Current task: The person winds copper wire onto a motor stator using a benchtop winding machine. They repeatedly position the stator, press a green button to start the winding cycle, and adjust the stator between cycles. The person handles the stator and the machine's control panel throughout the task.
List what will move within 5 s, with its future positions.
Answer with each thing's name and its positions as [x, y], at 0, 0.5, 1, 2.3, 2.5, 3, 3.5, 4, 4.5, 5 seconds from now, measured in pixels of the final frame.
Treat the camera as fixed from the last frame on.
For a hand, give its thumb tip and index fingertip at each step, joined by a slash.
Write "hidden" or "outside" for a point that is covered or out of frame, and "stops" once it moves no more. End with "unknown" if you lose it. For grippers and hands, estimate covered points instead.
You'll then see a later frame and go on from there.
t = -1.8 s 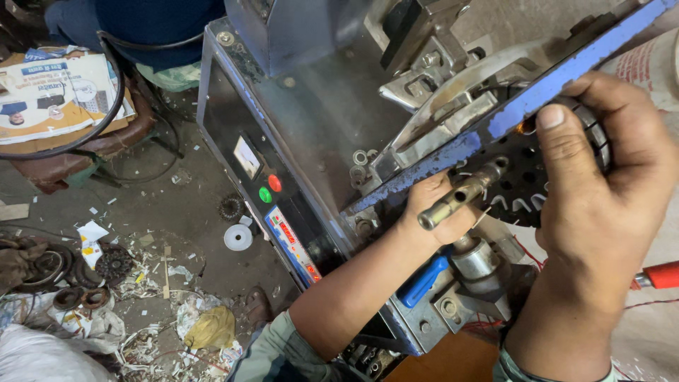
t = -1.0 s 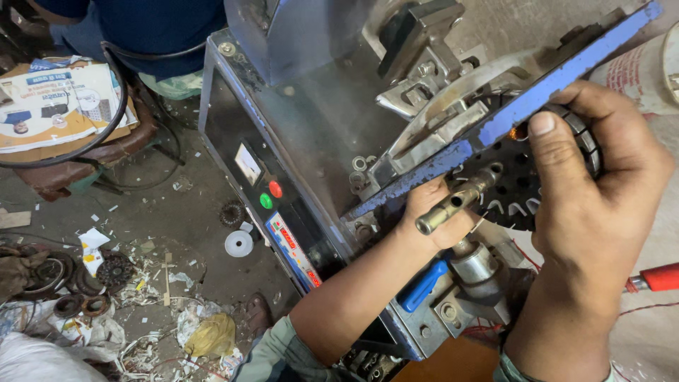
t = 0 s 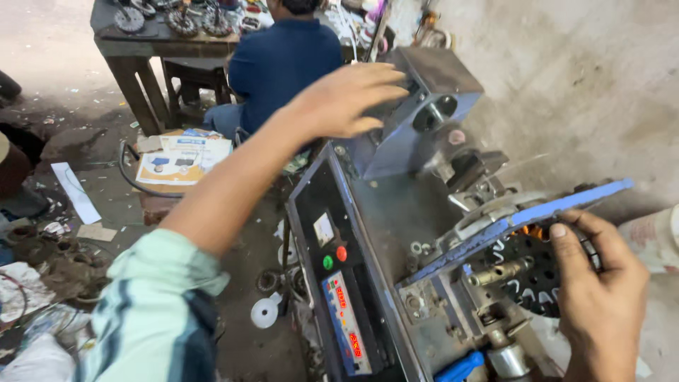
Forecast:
black motor stator with shaft and copper coils: [533, 265] [534, 264] [536, 270] [536, 271] [531, 266] [527, 263] [528, 265] [530, 265] [532, 294] [524, 307]
perforated metal winding arm with counterweight: [450, 149] [450, 149] [455, 147] [446, 159] [444, 157] [447, 153] [443, 154] [435, 158] stops
left hand: [372, 126]/[395, 92] [427, 132]/[446, 114] [427, 136]/[449, 116] [426, 134]/[446, 116] [423, 128]/[450, 112] [402, 150]/[417, 123] [412, 128]/[436, 119] [508, 290]/[485, 233] [506, 300]/[513, 260] [502, 302]/[507, 286]
right hand: [557, 231]/[565, 215] [558, 234]/[564, 218] [562, 238]/[565, 223] [554, 239]/[559, 225] [550, 234]/[557, 221] [548, 230]/[557, 218] [549, 233]/[556, 218] [549, 231]/[556, 214] [579, 299]/[589, 274] [568, 338]/[583, 291]

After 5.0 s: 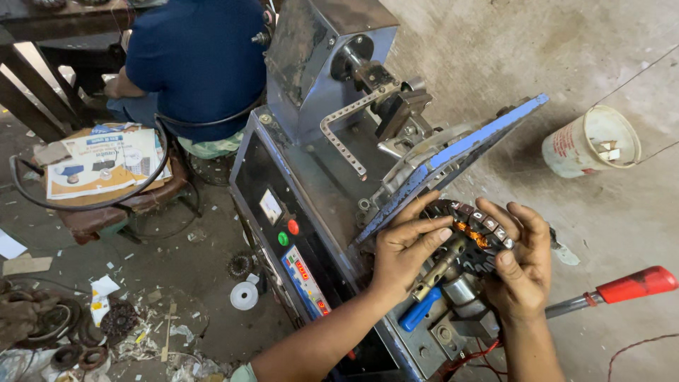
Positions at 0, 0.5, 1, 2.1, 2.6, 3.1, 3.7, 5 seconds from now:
black motor stator with shaft and copper coils: [465, 236] [468, 236] [468, 234] [483, 215] [487, 214] [483, 207] [476, 198] [465, 190]
left hand: [446, 236]/[448, 219] [452, 236]/[451, 219] [451, 220]/[449, 211] [456, 188]/[463, 182] [437, 190]/[458, 185] [427, 189]/[445, 178] [417, 253]/[425, 237] [273, 236]/[273, 229]
right hand: [503, 255]/[513, 209] [503, 241]/[502, 214] [487, 241]/[495, 201] [529, 197]/[519, 168] [529, 199]/[523, 170] [513, 183]/[509, 152] [506, 166]/[504, 140] [484, 154]/[476, 124]

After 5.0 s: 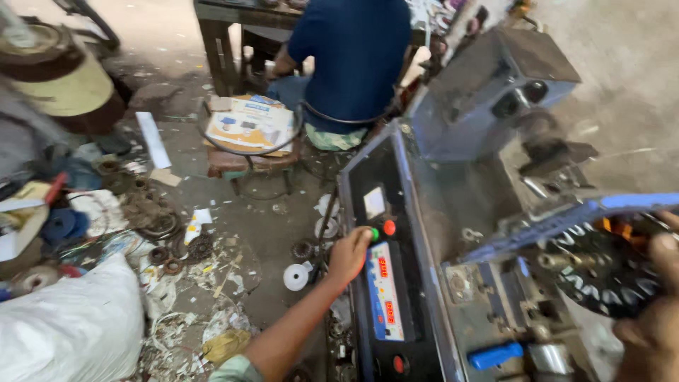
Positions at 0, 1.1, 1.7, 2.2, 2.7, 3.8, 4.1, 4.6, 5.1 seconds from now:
black motor stator with shaft and copper coils: [605, 263] [612, 275] [616, 275] [612, 276] [612, 278] [614, 279] [606, 281] [614, 283] [617, 285]
left hand: [367, 234]/[367, 228] [564, 249]/[570, 259] [572, 257]/[577, 259] [565, 259]/[584, 260] [561, 247]/[581, 251] [564, 248]/[594, 256] [554, 245]/[580, 258] [559, 253]/[578, 257] [572, 260]/[583, 257]
right hand: [646, 234]/[645, 202] [650, 250]/[653, 225] [612, 269]/[609, 252] [611, 261]/[606, 244] [657, 249]/[669, 226] [655, 251]/[664, 228] [654, 253]/[655, 227] [622, 294]/[630, 278] [617, 317]/[632, 288]

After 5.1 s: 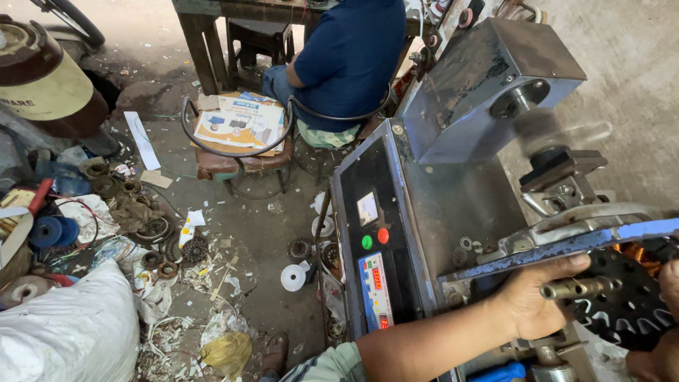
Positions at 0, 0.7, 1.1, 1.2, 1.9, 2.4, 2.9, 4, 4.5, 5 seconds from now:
left hand: [578, 270]/[590, 266] [575, 264]/[587, 268] [569, 262]/[594, 265] [569, 260]/[597, 263] [578, 267]/[588, 269] [575, 269]/[590, 265] [575, 268]/[589, 268] [572, 264]/[602, 267] [569, 263]/[598, 266] [410, 377]/outside
right hand: [622, 320]/[637, 289] [643, 287]/[626, 283] outside [674, 265]/outside [665, 269]/[654, 239] [664, 271]/[656, 250] [635, 272]/[629, 255] [675, 269]/outside [668, 275]/[677, 248] [665, 272]/[671, 246]

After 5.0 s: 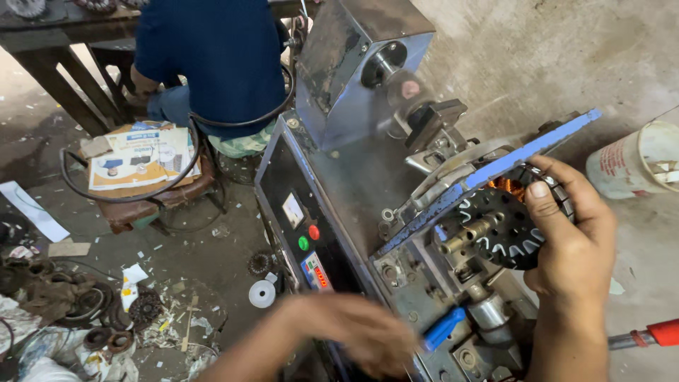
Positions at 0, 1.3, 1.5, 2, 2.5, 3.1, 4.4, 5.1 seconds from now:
black motor stator with shaft and copper coils: [507, 220] [503, 219] [504, 221] [503, 216] [496, 204] [503, 203] [502, 229] [500, 244]
perforated metal winding arm with counterweight: [407, 93] [407, 93] [406, 96] [407, 92] [398, 104] stops
left hand: [363, 361]/[410, 347] [380, 89]/[398, 63] [379, 88]/[398, 61] [378, 86]/[398, 64] [389, 108]/[393, 80] [488, 240]/[450, 182] [474, 240]/[480, 207] [488, 243]/[480, 212]
right hand: [532, 188]/[532, 163] [530, 188]/[532, 166] [532, 190]/[532, 168] [529, 184]/[530, 163] [525, 170]/[525, 147] [525, 170]/[524, 149] [541, 226]/[547, 194] [529, 247]/[540, 229]

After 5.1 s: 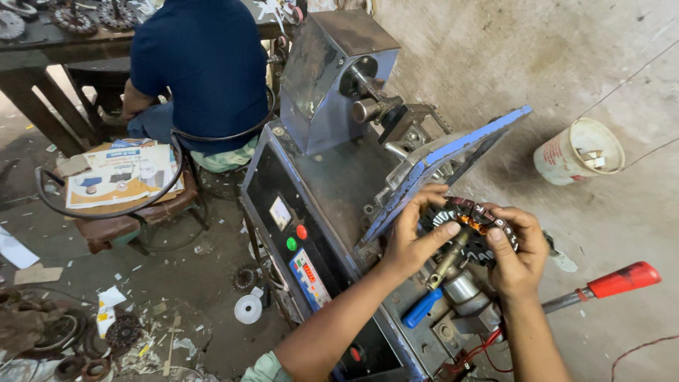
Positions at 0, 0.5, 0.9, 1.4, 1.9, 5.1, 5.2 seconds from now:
black motor stator with shaft and copper coils: [467, 228] [477, 222] [471, 208] [480, 203] [488, 204] [465, 193] [467, 200]
left hand: [456, 226]/[448, 200] [445, 197]/[456, 193] [427, 185]/[440, 177] [436, 191]/[446, 181] [445, 194]/[459, 188] [432, 183]/[442, 185] [433, 186]/[450, 185]
right hand: [491, 231]/[500, 214] [519, 211]/[517, 194] [503, 182]/[503, 165] [500, 170]/[497, 153] [505, 165]/[501, 150] [481, 162]/[484, 151] [481, 163]/[482, 152]

